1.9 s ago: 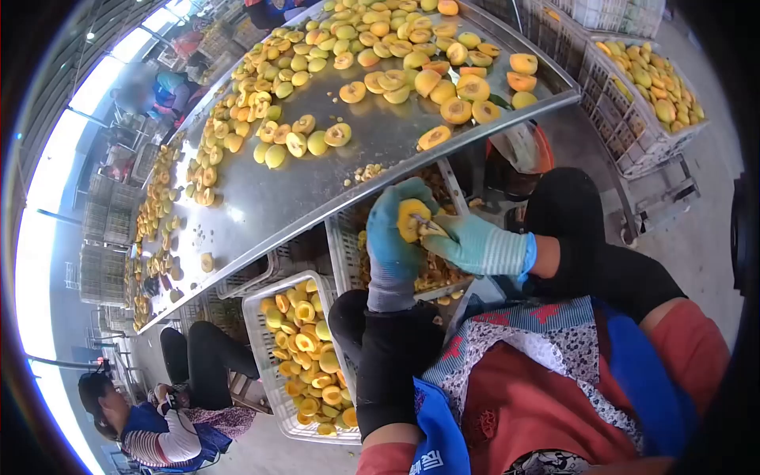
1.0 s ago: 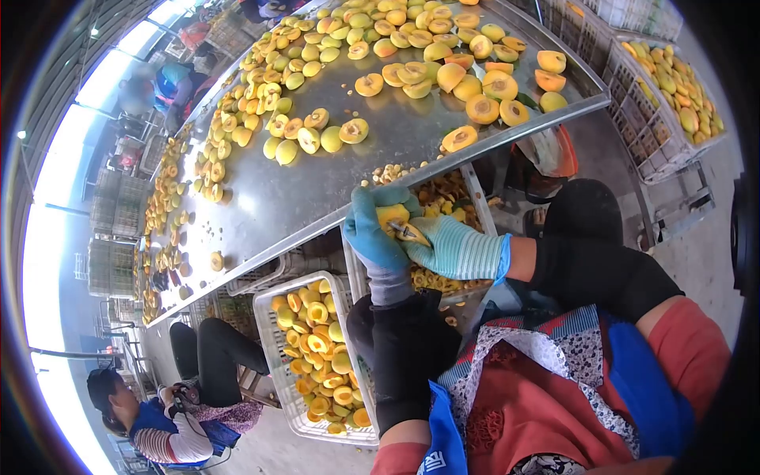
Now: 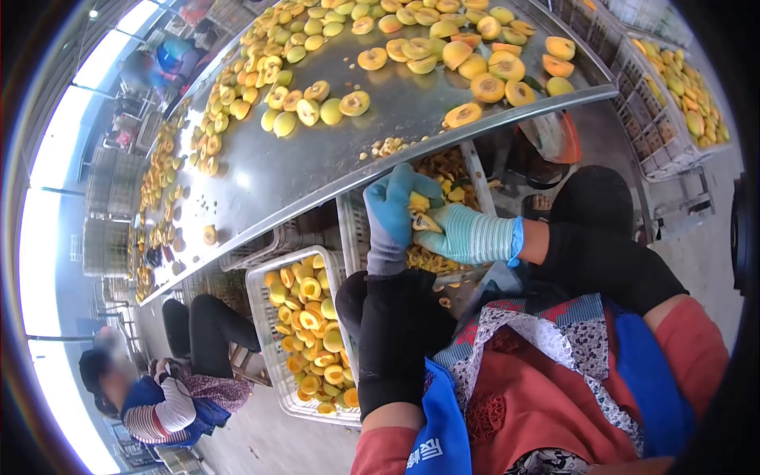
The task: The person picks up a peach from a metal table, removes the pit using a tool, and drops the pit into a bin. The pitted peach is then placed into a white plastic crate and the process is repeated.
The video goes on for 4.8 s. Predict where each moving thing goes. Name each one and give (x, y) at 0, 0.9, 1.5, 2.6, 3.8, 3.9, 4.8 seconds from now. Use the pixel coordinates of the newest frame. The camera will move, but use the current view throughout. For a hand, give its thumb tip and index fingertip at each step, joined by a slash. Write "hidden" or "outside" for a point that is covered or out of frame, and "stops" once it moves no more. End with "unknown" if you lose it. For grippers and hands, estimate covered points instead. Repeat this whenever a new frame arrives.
wooden-handled pitting tool: (426, 223) (434, 164) (413, 159) (397, 205) (417, 212) (419, 210) (428, 222)
yellow peach half: (354, 103) (359, 101) (384, 154) (384, 192) (408, 193) (407, 193) (347, 201)
left hand: (399, 167)/(429, 188) (354, 92)/(342, 86) (342, 135)/(384, 116) (349, 165)/(393, 166) (395, 158)/(415, 155) (387, 161)/(411, 154) (305, 184)/(325, 170)
right hand: (415, 238)/(416, 234) (435, 180)/(437, 159) (417, 180)/(424, 156) (400, 224)/(398, 204) (413, 230)/(411, 219) (413, 232)/(413, 233) (425, 242)/(423, 223)

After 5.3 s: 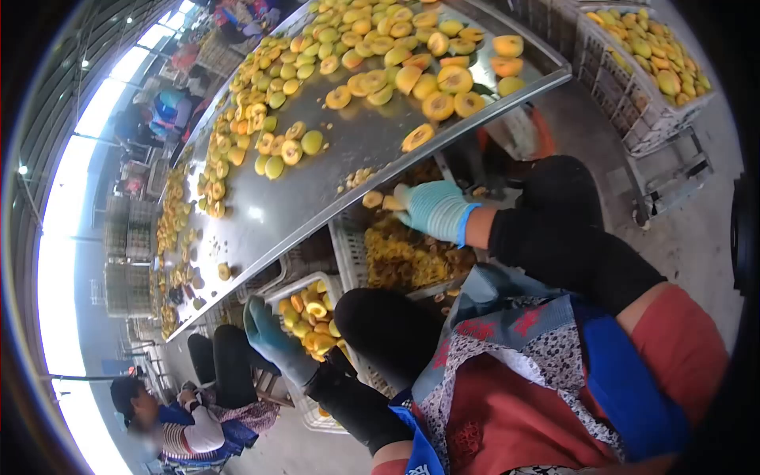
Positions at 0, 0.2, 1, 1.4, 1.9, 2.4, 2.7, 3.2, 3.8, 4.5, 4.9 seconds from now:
wooden-handled pitting tool: (391, 203) (414, 203) (396, 202) (350, 217) (350, 235) (364, 241) (360, 244) (385, 233) (403, 240) (404, 225) (388, 224)
orange-yellow peach half: (417, 138) (417, 138) (318, 188) (325, 220) (328, 231) (344, 230) (340, 234) hidden hidden hidden hidden
pale yellow peach half: (291, 151) (291, 151) (291, 151) (291, 151) (291, 151) (291, 151) (291, 151) (291, 151) (291, 151) (304, 158) (313, 162)
left hand: (255, 305)/(255, 296) (361, 172)/(348, 162) (300, 178)/(303, 164) (291, 219)/(308, 193) (291, 229)/(321, 214) (318, 216)/(342, 215) (305, 223)/(331, 220) (247, 300)/(234, 295) (550, 335)/(564, 296) (290, 138)/(272, 132) (322, 164)/(311, 150)
right hand: (403, 211)/(409, 200) (423, 211)/(426, 204) (404, 214)/(408, 201) (354, 233)/(360, 211) (351, 253)/(353, 241) (360, 257)/(366, 249) (361, 265)/(372, 271) (397, 242)/(402, 228) (405, 252)/(415, 235) (413, 236)/(421, 223) (396, 235)/(404, 220)

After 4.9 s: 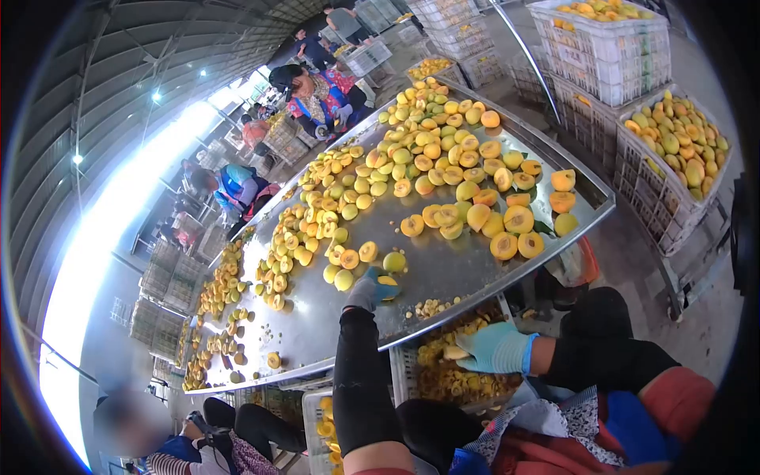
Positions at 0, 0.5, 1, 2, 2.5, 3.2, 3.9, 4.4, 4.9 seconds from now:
wooden-handled pitting tool: (455, 353) (421, 340) (415, 337) (413, 359) (420, 364) (427, 363) (433, 365) stops
pale yellow peach half: (386, 285) (400, 344) (400, 349) (397, 358) (404, 360) (412, 360) (420, 358) (424, 366) (425, 361)
left hand: (394, 288)/(384, 272) (374, 340)/(383, 318) (387, 342)/(393, 323) (365, 353)/(386, 340) (375, 349)/(406, 343) (384, 344)/(415, 345) (387, 343)/(419, 341) (394, 346)/(427, 348) (392, 346)/(428, 342)
right hand: (461, 363)/(468, 350) (423, 355)/(431, 337) (412, 349)/(412, 325) (413, 371)/(423, 356) (418, 377)/(422, 368) (424, 377)/(428, 380) (427, 379)/(430, 384) (427, 385)/(441, 384) (430, 380)/(444, 396)

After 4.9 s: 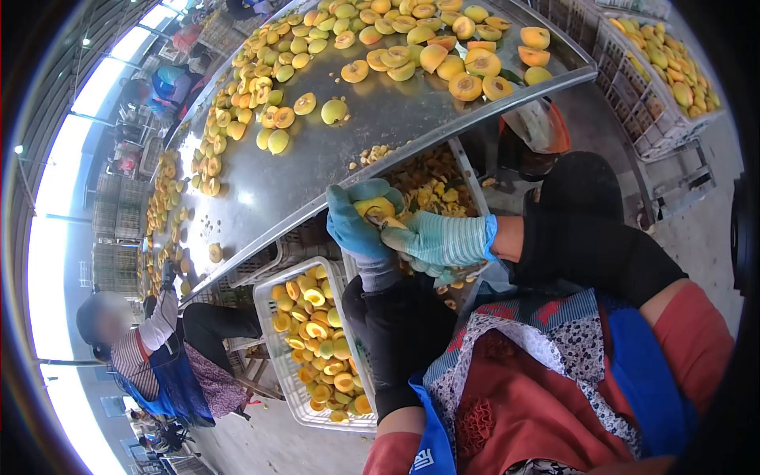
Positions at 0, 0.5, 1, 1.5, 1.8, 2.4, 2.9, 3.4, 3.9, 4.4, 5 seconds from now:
wooden-handled pitting tool: (391, 222) (394, 223) (392, 227) (421, 220) (407, 174) (400, 179) (377, 174) (375, 196) (380, 210) (394, 242) (402, 191)
pale yellow peach half: (374, 210) (373, 214) (376, 219) (287, 273) hidden hidden hidden hidden hidden hidden hidden
green-skinned peach half: (335, 113) (335, 113) (335, 113) (335, 113) (335, 113) (339, 129) (348, 167) (353, 184) (361, 194) (339, 206) hidden
left hand: (330, 191)/(377, 186) (323, 194)/(371, 190) (330, 192)/(370, 206) (253, 259)/(267, 253) (273, 199)/(270, 189) (343, 118)/(336, 111) (302, 158)/(337, 138) (312, 170)/(351, 162) (328, 167)/(371, 182) (298, 187)/(319, 201) (252, 241)/(252, 227)
right hand: (383, 236)/(403, 261) (391, 241)/(411, 233) (390, 246)/(424, 273) (425, 233)/(430, 221) (420, 187)/(425, 180) (409, 190)/(416, 176) (380, 191)/(389, 174) (375, 213)/(381, 203) (375, 230)/(391, 247) (393, 257)/(399, 253) (413, 205)/(423, 191)

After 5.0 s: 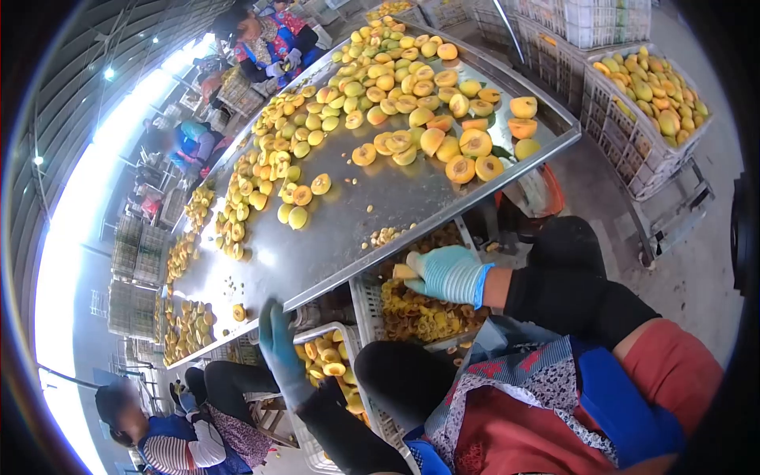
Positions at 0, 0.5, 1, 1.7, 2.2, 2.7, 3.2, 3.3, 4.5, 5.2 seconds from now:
wooden-handled pitting tool: (405, 272) (439, 281) (421, 287) (375, 267) (374, 289) (388, 297) (388, 304) (389, 308) (405, 263) (379, 261)
yellow peach half: (399, 141) (402, 142) (387, 179) (355, 266) (353, 284) (373, 286) (369, 294) (365, 298) hidden hidden
orange-yellow peach half: (385, 144) (376, 172) (366, 207) (357, 207) (357, 207) (357, 207) (357, 207) (357, 207) (358, 210) (345, 265)
yellow-green peach half: (405, 156) (406, 157) (378, 232) (383, 227) stops
left hand: (280, 312)/(279, 299) (410, 140)/(396, 126) (367, 210)/(352, 197) (323, 269)/(335, 246) (323, 275)/(349, 268) (345, 262)/(376, 270) (334, 275)/(359, 285) (331, 278)/(354, 289) (357, 204)/(348, 197) (316, 268)/(327, 246)
right hand: (414, 284)/(423, 271) (446, 288)/(458, 278) (428, 296)/(437, 283) (378, 283)/(386, 266) (373, 305)/(376, 293) (385, 313)/(392, 316) (387, 323)/(389, 318) (389, 326)/(388, 316) (412, 276)/(419, 260) (383, 276)/(386, 252)

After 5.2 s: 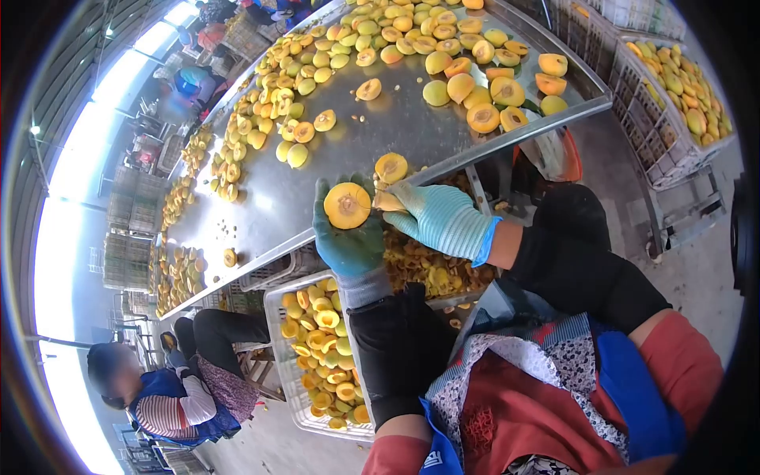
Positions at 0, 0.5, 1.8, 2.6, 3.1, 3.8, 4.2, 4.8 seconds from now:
wooden-handled pitting tool: (386, 202) (374, 228) (392, 240) (399, 245) (412, 249) (409, 249) (409, 250) (414, 256)
orange-yellow peach half: (347, 204) (352, 223) (377, 226) (384, 232) (396, 236) (394, 235) (394, 227) (401, 234)
left hand: (314, 205)/(327, 181) (314, 211)/(338, 196) (339, 209)/(371, 203) (349, 209)/(378, 215) (362, 212)/(394, 221) (359, 213)/(393, 220) (356, 205)/(390, 207) (367, 205)/(402, 216)
right hand: (390, 219)/(395, 193) (375, 243)/(388, 228) (385, 257)/(393, 265) (393, 261)/(401, 275) (403, 268)/(427, 284) (401, 267)/(415, 282) (400, 266)/(412, 284) (404, 269)/(428, 295)

